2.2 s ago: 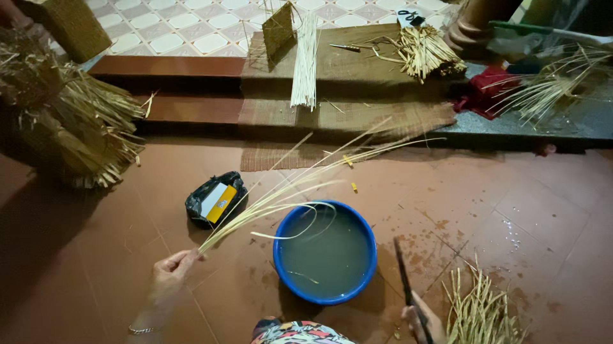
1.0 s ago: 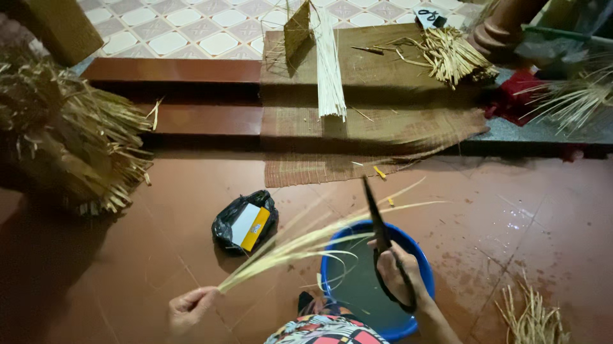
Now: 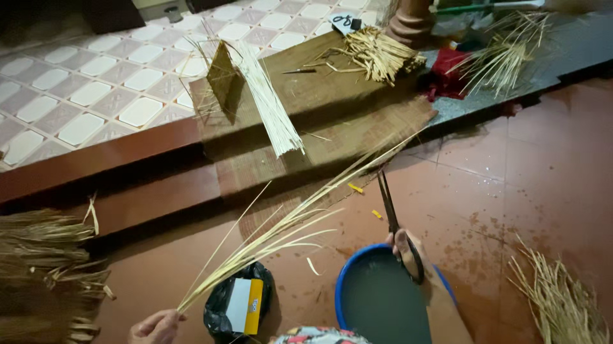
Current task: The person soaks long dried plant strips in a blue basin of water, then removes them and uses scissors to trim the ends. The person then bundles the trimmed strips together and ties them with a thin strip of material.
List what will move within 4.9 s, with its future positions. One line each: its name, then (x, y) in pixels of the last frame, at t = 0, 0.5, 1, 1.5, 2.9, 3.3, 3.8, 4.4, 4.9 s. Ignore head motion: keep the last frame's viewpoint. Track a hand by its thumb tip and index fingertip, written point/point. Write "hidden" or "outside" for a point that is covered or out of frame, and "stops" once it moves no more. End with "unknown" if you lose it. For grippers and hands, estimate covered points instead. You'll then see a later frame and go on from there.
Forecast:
small bunch of thin yellowish strips: (259, 244) (257, 222) (262, 171) (279, 152) (288, 109) (291, 100) (290, 91) (286, 92) (288, 96)
long black scissors: (396, 229) (388, 215) (411, 186) (401, 133) (366, 93) (361, 92) (353, 86) (341, 74) (336, 50)
left hand: (174, 310)/(182, 311) (169, 272)/(177, 274) (186, 213)/(192, 215) (206, 181)/(211, 183) (234, 131)/(237, 135) (241, 123)/(246, 127) (243, 112)/(248, 117) (243, 111)/(248, 117) (250, 119)/(253, 123)
right hand: (402, 232)/(390, 234) (381, 219)/(378, 205) (403, 180)/(406, 170) (384, 129)/(398, 115) (359, 81)/(364, 78) (361, 78)/(360, 80) (351, 72)/(349, 72) (340, 60)/(337, 62) (338, 36)/(332, 46)

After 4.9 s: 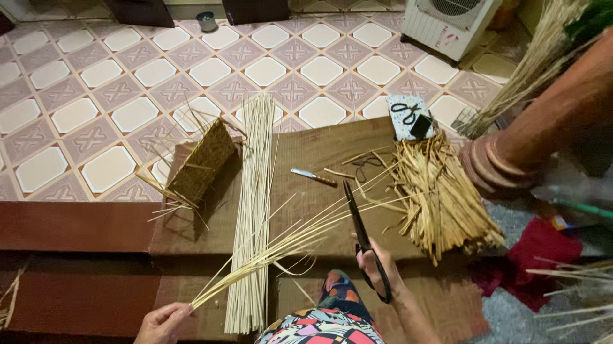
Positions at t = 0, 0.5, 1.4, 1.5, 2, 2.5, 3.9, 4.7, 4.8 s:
small bunch of thin yellowish strips: (273, 251) (271, 194) (234, 72) (231, 57) (238, 37) (268, 112) (313, 101) (375, 121) (381, 109)
long black scissors: (363, 241) (385, 197) (391, 216) (387, 205) (363, 167) (342, 147) stops
left hand: (187, 308)/(193, 309) (195, 270)/(203, 269) (207, 146)/(212, 143) (212, 136)/(216, 132) (230, 116)/(225, 108) (272, 161)/(271, 156) (288, 181)/(287, 181) (356, 158)/(357, 162) (359, 162)/(361, 163)
right hand: (368, 255)/(356, 237) (385, 212)/(369, 210) (387, 213)/(389, 209) (382, 209)/(385, 205) (362, 177)/(366, 169) (344, 158)/(349, 148) (308, 87)/(307, 90) (385, 116)/(382, 119) (387, 130)/(380, 138)

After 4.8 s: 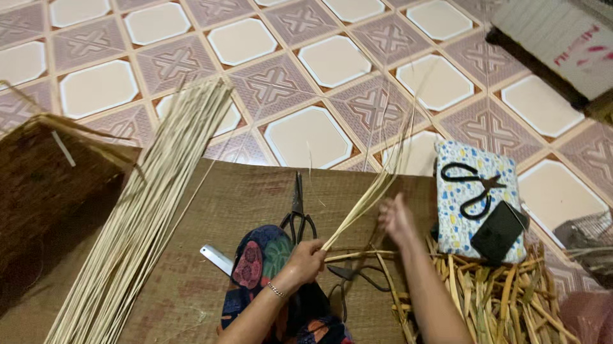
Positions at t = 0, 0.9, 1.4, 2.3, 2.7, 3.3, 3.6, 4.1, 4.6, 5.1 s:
small bunch of thin yellowish strips: (372, 196) (376, 196) (387, 204) (387, 204) hidden hidden hidden hidden hidden hidden
large bundle of long white strips: (134, 215) (134, 215) (134, 215) (134, 215) (134, 215) (110, 263) (117, 282) (121, 292) (122, 305) (133, 300)
flat tan tying strip: (392, 291) (392, 291) (392, 291) (397, 296) (303, 264) outside outside outside outside outside
left hand: (324, 250)/(329, 252) (184, 259)/(185, 250) (147, 285)/(147, 279) outside outside outside outside outside outside outside
right hand: (396, 195)/(381, 201) (374, 235)/(375, 239) (343, 262)/(338, 255) (395, 287)/(404, 291) (319, 237)/(316, 239) (118, 343)/outside (140, 334)/(141, 343) outside outside outside

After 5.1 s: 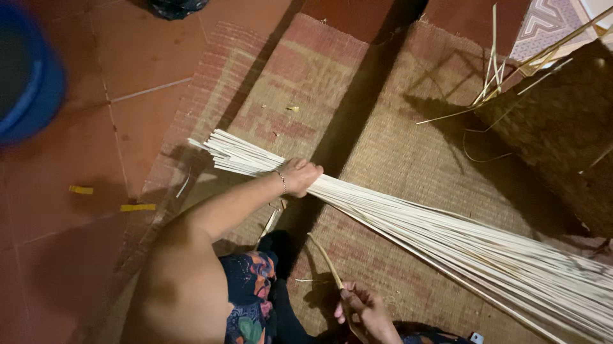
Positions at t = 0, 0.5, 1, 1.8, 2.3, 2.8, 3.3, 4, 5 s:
large bundle of long white strips: (407, 227) (413, 220) (419, 235) (428, 235) (429, 237) (427, 248) (420, 244) (423, 238) (426, 252)
flat tan tying strip: (343, 291) (331, 275) (329, 256) (361, 272) (368, 192) (346, 186) (346, 230) (354, 231) (347, 223)
left hand: (302, 189)/(313, 175) (313, 200)/(320, 190) (309, 244)/(339, 210) (319, 240)/(340, 205) (339, 231)/(331, 198) (339, 228)/(334, 217) (351, 232)/(345, 215) (363, 222)/(355, 208) (343, 209)/(343, 204)
right hand: (347, 292)/(339, 290) (342, 249)/(337, 246) (333, 237)/(328, 229) (356, 249)/(350, 220) (366, 188)/(365, 185) (349, 175)/(351, 178) (350, 276)/(347, 276) (348, 243)/(338, 243) (345, 233)/(347, 228)

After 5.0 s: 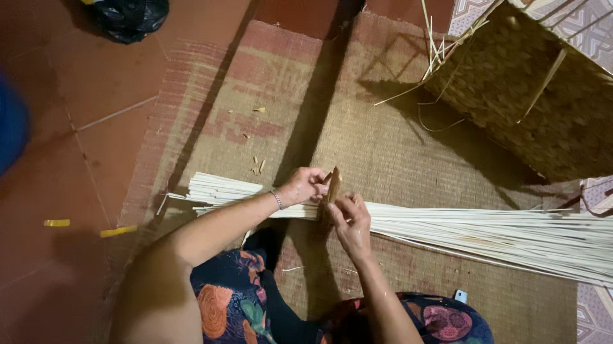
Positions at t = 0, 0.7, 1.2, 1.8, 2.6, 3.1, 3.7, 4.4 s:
large bundle of long white strips: (412, 225) (406, 231) (407, 228) (404, 224) (406, 219) (406, 213) (380, 210) (387, 214)
flat tan tying strip: (331, 199) (326, 204) (321, 202) (318, 209) (322, 197) stops
left hand: (328, 187)/(327, 183) (325, 204)/(324, 202) (324, 202)/(324, 200) (319, 196)/(321, 190) (318, 176)/(305, 179) (313, 166)/(309, 171) (299, 144)/(296, 137) (192, 157)/(204, 152)
right hand: (330, 207)/(332, 203) (326, 209)/(331, 209) (327, 211)/(327, 206) (336, 202)/(334, 193) (328, 196)/(333, 200) (331, 211)/(331, 206) (329, 219)/(335, 203) (338, 218)/(343, 184)

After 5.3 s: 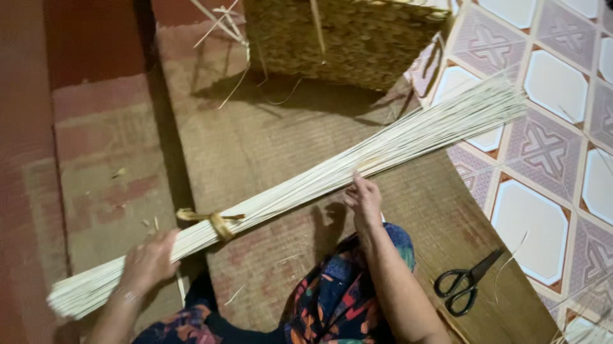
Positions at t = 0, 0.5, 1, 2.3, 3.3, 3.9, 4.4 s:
large bundle of long white strips: (306, 189) (296, 191) (160, 141) outside outside outside outside
flat tan tying strip: (219, 226) (130, 259) (67, 237) (51, 318) outside outside (62, 316)
left hand: (177, 259)/(178, 228) (58, 305)/(46, 271) (97, 248)/(61, 231) (35, 217)/outside outside outside (78, 161)/(19, 124)
right hand: (356, 176)/(356, 185) (418, 156)/(387, 128) outside outside unknown

